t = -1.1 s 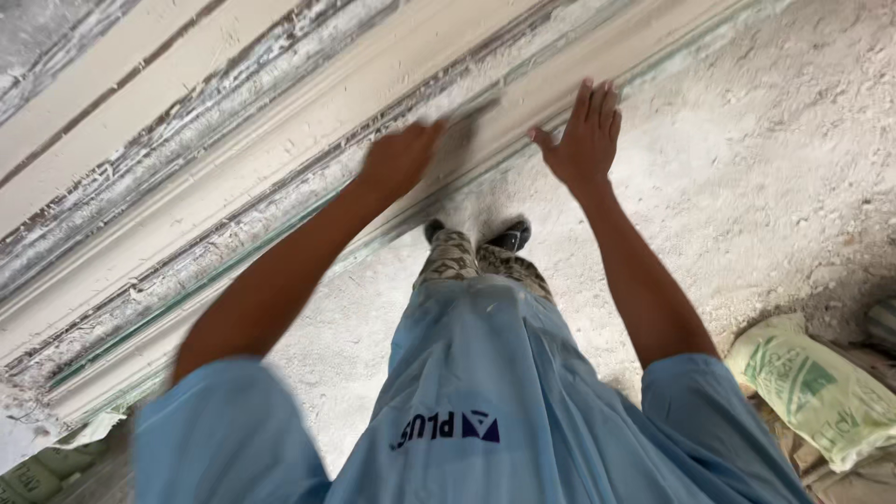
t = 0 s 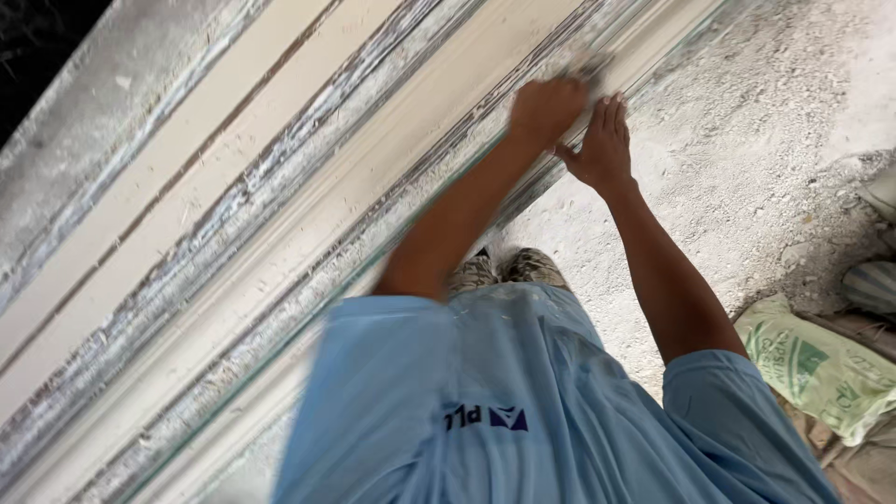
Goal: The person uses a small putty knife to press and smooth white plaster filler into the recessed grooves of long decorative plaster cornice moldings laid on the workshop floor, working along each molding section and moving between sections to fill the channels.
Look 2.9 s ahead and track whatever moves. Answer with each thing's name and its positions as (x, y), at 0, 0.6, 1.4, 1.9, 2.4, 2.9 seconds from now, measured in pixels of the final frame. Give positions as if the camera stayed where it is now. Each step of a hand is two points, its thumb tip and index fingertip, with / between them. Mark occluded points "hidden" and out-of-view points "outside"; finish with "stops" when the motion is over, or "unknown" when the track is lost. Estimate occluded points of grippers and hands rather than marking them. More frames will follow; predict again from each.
small putty knife: (589, 70) (469, 152) (599, 55) (547, 107) outside outside
left hand: (568, 114)/(569, 96) (463, 173)/(455, 165) (577, 87)/(579, 69) (522, 133)/(537, 100) outside outside
right hand: (542, 143)/(603, 82) (606, 85)/(672, 20) (690, 4)/outside outside outside outside

